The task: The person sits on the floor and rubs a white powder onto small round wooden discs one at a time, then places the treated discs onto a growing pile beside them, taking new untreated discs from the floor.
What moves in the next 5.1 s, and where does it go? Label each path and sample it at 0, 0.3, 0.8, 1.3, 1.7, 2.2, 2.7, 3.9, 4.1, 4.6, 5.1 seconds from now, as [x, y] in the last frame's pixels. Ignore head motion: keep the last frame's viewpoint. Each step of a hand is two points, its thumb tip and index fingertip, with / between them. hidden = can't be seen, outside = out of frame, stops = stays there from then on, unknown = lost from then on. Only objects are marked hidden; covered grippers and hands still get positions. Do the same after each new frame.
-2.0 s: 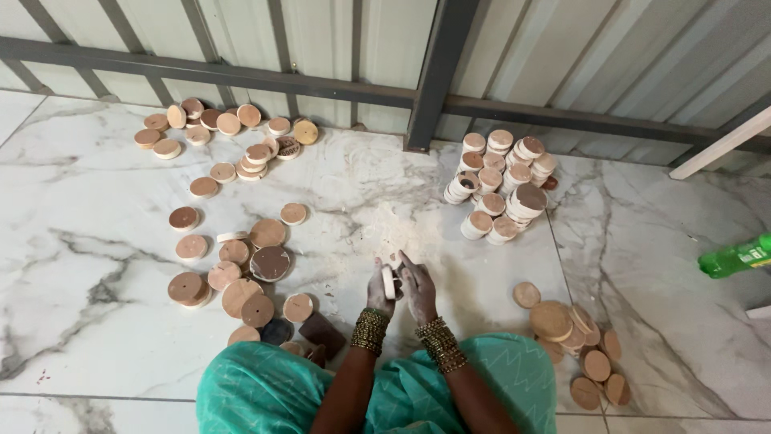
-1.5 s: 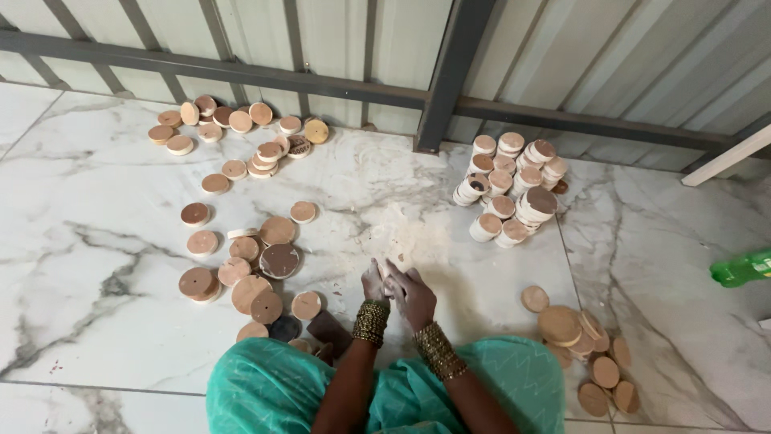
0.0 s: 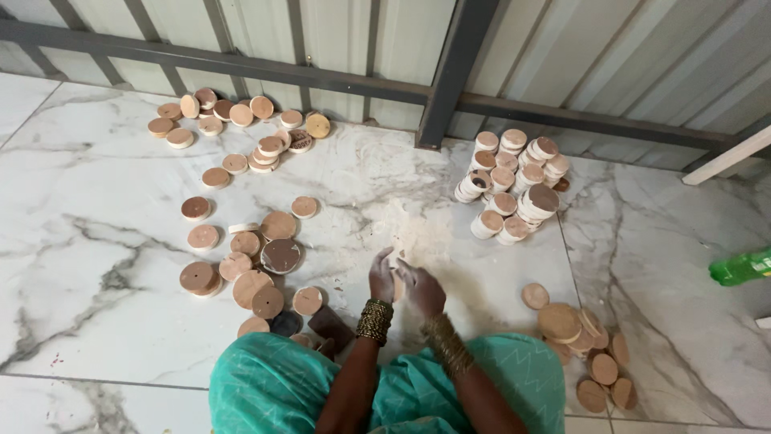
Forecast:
small wooden disc: [396, 278] [400, 279] [399, 280] [398, 281] [397, 281] [395, 278] [394, 287] [474, 241] [505, 207] stops
left hand: [386, 244]/[394, 233] [394, 243]/[402, 233] [379, 245]/[402, 256] [380, 242]/[399, 267] [387, 241]/[403, 257] [398, 248]/[393, 251] [379, 254]/[391, 267] [421, 302]/[412, 261] [420, 297]/[413, 261] [403, 276]/[394, 248] [310, 212]/[290, 187]
right hand: [402, 277]/[397, 264] [402, 270]/[404, 253] [400, 274]/[399, 250] [402, 273]/[403, 257] [402, 274]/[404, 260] [398, 269]/[402, 254] [397, 285]/[401, 265] [452, 237]/[465, 232] [482, 225]/[504, 219] [483, 222]/[508, 207] [471, 220]/[489, 205]

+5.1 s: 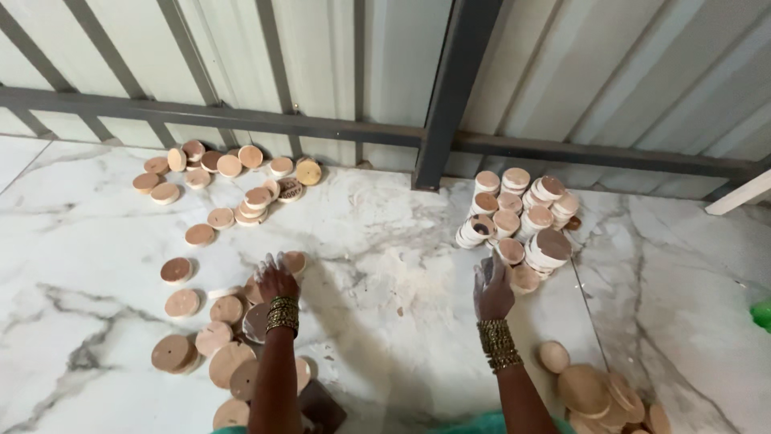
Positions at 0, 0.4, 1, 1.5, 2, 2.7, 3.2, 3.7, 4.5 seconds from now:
small wooden disc: [294, 262] [302, 266] [364, 331] [416, 321] [424, 315] [394, 345] [391, 341] [386, 340] [392, 337]
left hand: [301, 266]/[278, 240] [314, 253]/[301, 249] [391, 312]/[373, 309] [401, 279]/[416, 283] [416, 280]/[421, 296] [383, 310]/[392, 310] [377, 302]/[392, 302] [368, 303]/[390, 308] [397, 303]/[397, 310]
right hand: [475, 269]/[494, 251] [451, 277]/[465, 258] [422, 309]/[430, 291] [428, 298]/[420, 285] [429, 317]/[431, 300] [392, 313]/[392, 308] [395, 316]/[395, 311] [394, 323]/[398, 317] [397, 307]/[396, 307]

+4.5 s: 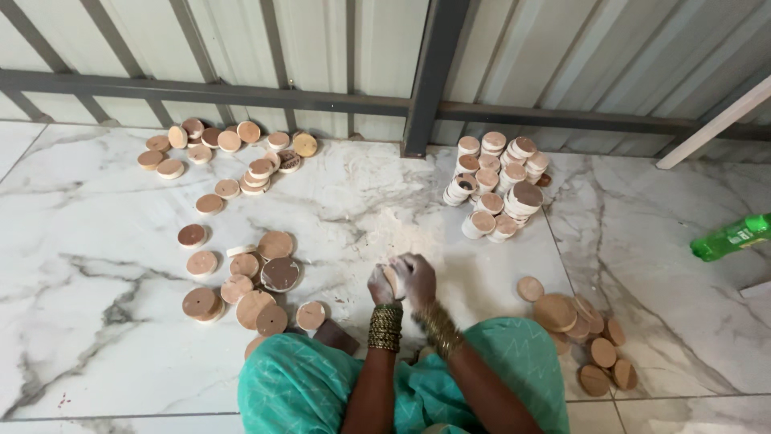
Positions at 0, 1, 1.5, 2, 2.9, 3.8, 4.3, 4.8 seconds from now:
left hand: [396, 251]/[396, 259] [392, 253]/[391, 255] [397, 255]/[389, 253] [372, 260]/[378, 253] [385, 254]/[386, 254] [376, 256]/[390, 254] stops
right hand: [396, 255]/[395, 256] [381, 258]/[383, 250] [380, 270]/[377, 256] [380, 273]/[380, 256] [379, 273]/[374, 256] [380, 268]/[375, 251] [376, 264]/[377, 248] [393, 252]/[386, 244]

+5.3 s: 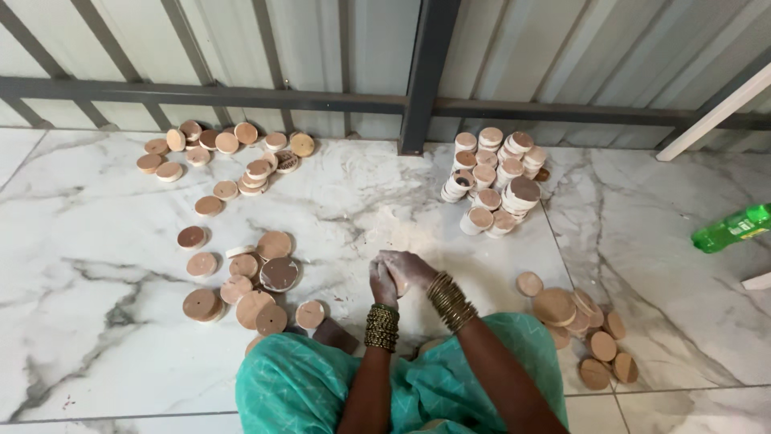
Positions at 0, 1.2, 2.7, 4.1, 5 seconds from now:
small wooden disc: [398, 278] [371, 278] [394, 281] [422, 273] [506, 221]
left hand: [380, 251]/[385, 245] [353, 250]/[372, 250] [387, 246]/[392, 254] [407, 274]/[400, 272] [402, 265]/[396, 253]
right hand: [375, 262]/[370, 252] [391, 274]/[388, 255] [394, 263]/[392, 253] [413, 263]/[424, 258] [493, 202]/[491, 208]

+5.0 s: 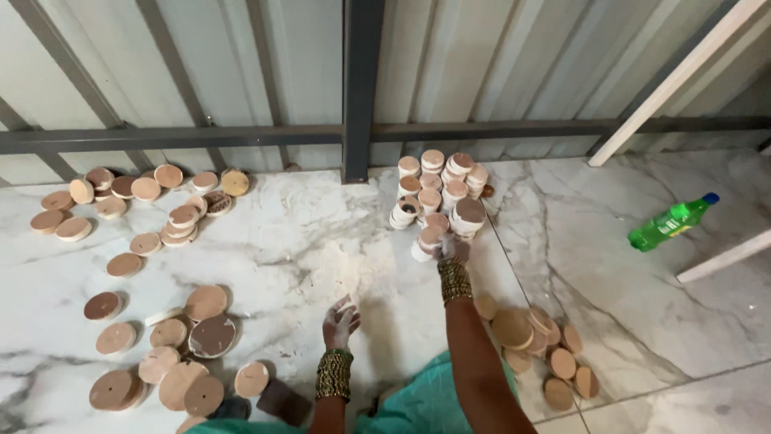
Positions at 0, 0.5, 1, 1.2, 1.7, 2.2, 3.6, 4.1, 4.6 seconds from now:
wide tan wooden disc: [206, 303] [206, 303] [206, 303] [206, 303] [206, 303] [206, 303] [211, 288] [298, 273] [337, 323]
white-edged wooden disc: [164, 315] [164, 315] [164, 315] [164, 315] [161, 310] [169, 281] stops
small brown wooden disc: [169, 333] [169, 333] [169, 333] [169, 333] [169, 327] [164, 307] stops
pinkish wooden disc: [159, 363] [159, 363] [159, 363] [159, 361] [158, 357] [138, 333] stops
large tan wooden disc: [183, 386] [183, 386] [183, 386] [183, 386] [187, 374] [154, 359] stops
brown wooden disc with hole: [204, 395] [204, 395] [204, 395] [204, 395] [214, 377] [171, 367] stops
small pale wooden disc: [252, 379] [252, 379] [252, 379] [252, 379] [249, 373] [243, 339] stops
left hand: [353, 304]/[346, 290] [348, 301]/[343, 293] [211, 269]/[196, 257] [182, 362]/[163, 334] [218, 391]/[208, 358] outside/[244, 431] [226, 281]/[217, 276] [285, 261]/[294, 252] [320, 298]/[330, 298]
right hand: [440, 226]/[438, 232] [459, 207]/[451, 212] [376, 249]/[365, 259] [314, 324]/[302, 302] [258, 386]/[245, 353] [281, 407]/[268, 388] [305, 336]/[309, 322] [359, 282]/[352, 276] [329, 322]/[331, 303]

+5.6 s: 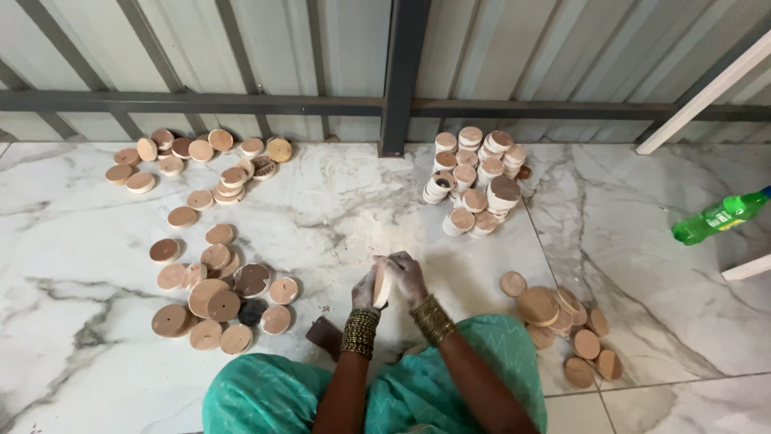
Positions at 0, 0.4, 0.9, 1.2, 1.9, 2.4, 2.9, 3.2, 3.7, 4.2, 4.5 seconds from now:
left hand: [374, 257]/[383, 260] [381, 265]/[383, 262] [376, 256]/[388, 260] [360, 257]/[373, 261] [368, 258]/[377, 262] [357, 259]/[366, 267] [382, 260]/[388, 261] [357, 262]/[369, 268] [373, 260]/[375, 261] [379, 258]/[384, 256] [354, 267]/[360, 266]
right hand: [378, 262]/[373, 254] [368, 283]/[363, 270] [379, 247]/[371, 248] [368, 271]/[371, 259] [363, 268]/[367, 251] [383, 268]/[383, 252] [379, 258]/[375, 253] [371, 273]/[376, 249] [385, 261]/[382, 244] [386, 248]/[373, 248] [373, 276]/[376, 251]

